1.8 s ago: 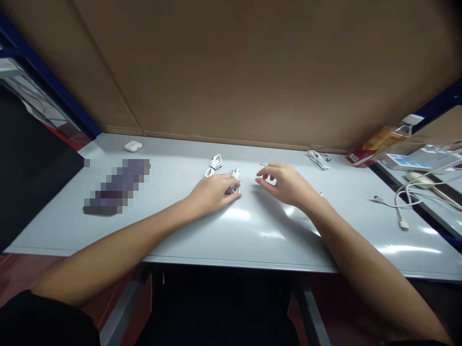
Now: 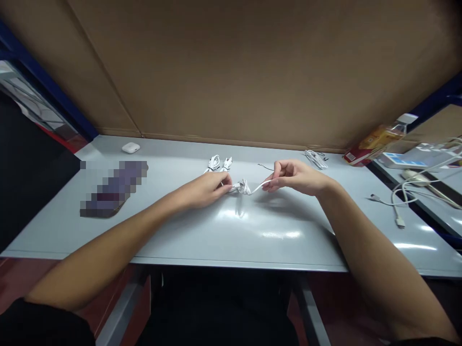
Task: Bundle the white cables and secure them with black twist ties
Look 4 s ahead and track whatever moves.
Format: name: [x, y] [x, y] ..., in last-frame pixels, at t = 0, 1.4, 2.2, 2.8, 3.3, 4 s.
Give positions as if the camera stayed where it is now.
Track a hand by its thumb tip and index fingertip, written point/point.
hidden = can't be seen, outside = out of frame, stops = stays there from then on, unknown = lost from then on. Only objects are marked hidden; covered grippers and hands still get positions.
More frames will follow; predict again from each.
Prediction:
white cable: [243, 187] [239, 191] [241, 194] [241, 195] [241, 193] [243, 197]
left hand: [232, 187]/[229, 192] [237, 184]/[220, 183] [245, 197]/[230, 190] [240, 191]/[223, 183] [225, 169]/[215, 175] [247, 189]/[236, 191]
right hand: [272, 185]/[277, 183] [249, 181]/[253, 183] [240, 212]/[240, 191] [253, 208]/[230, 183] [258, 179]/[254, 181] [238, 192]/[249, 192]

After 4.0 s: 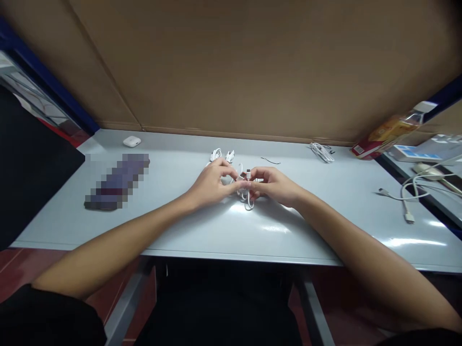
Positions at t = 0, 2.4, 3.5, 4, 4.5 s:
white cable: [245, 190] [244, 192] [250, 194] [251, 195] [254, 202]
left hand: [249, 183]/[238, 185] [211, 161]/[215, 168] [231, 186]/[237, 197] [244, 208]/[244, 195] [243, 205]/[248, 209]
right hand: [241, 185]/[251, 186] [294, 161]/[287, 168] [254, 187]/[250, 190] [256, 188]/[255, 185] [258, 189]/[254, 191]

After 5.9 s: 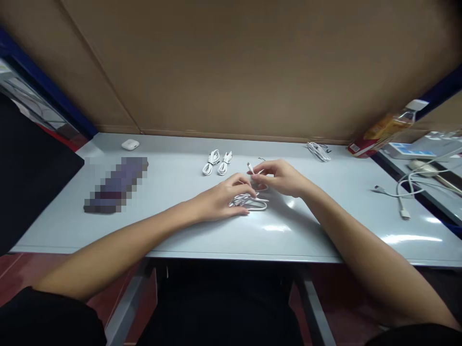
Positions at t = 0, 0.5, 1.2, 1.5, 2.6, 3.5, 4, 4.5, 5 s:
white cable: [250, 198] [244, 193] [243, 188] [243, 193] [238, 170] [240, 167] [247, 181] [247, 173] [245, 171]
black twist tie: [263, 159] [263, 159] [263, 159] [263, 159] [266, 157] [238, 174] [239, 175] stops
left hand: [249, 212]/[256, 201] [247, 197]/[245, 193] [245, 195]/[244, 187] [247, 194]/[239, 196] [238, 177]/[228, 186] [237, 163]/[234, 183] [247, 179]/[236, 196] [243, 173]/[236, 172] [242, 168]/[236, 178]
right hand: [251, 179]/[249, 183] [249, 199]/[247, 203] [250, 188]/[247, 194] [241, 177]/[250, 196] [271, 160]/[275, 165] [242, 176]/[246, 185] [241, 199]/[233, 170] [242, 185]/[242, 183] [247, 171]/[252, 183]

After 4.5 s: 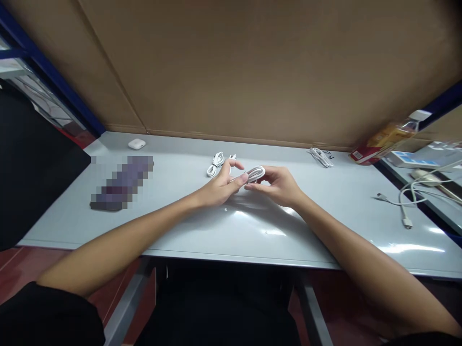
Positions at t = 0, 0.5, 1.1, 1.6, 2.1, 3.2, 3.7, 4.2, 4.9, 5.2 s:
white cable: [251, 176] [250, 174] [251, 173] [249, 173] [246, 172] [246, 171] [246, 173] [247, 174] [232, 188] [235, 189]
black twist tie: [247, 179] [247, 181] hidden hidden hidden hidden hidden [248, 175] [234, 187] [237, 188]
left hand: [248, 176]/[240, 174] [247, 172]/[240, 180] [247, 173]/[245, 182] [244, 172]/[240, 182] [243, 171]/[242, 174] [249, 173]/[241, 179] [249, 175]/[244, 176] [250, 184]/[254, 170] [246, 171]/[233, 181] [245, 171]/[235, 176]
right hand: [246, 187]/[247, 185] [252, 174]/[256, 186] [245, 183]/[243, 189] [246, 184]/[248, 191] [243, 181]/[246, 187] [242, 180]/[245, 190] [246, 181]/[245, 189] [252, 182]/[252, 191] [242, 189]/[241, 199] [242, 188]/[242, 196]

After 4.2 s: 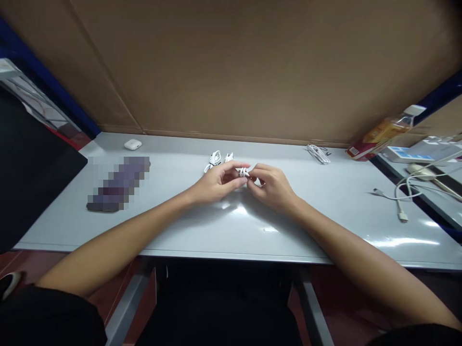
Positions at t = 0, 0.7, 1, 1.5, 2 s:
white cable: [244, 172] [229, 187] [232, 187] [238, 180] [242, 169]
black twist tie: [245, 173] [232, 185] [234, 186] [240, 180] [246, 173]
left hand: [247, 182]/[251, 168] [243, 170]/[230, 179] [242, 169]/[233, 175] [242, 181]/[237, 171] [241, 183]/[243, 182]
right hand: [249, 180]/[250, 189] [239, 187]/[239, 197] [239, 187]/[240, 195] [249, 181]/[247, 188] [254, 174]/[251, 178]

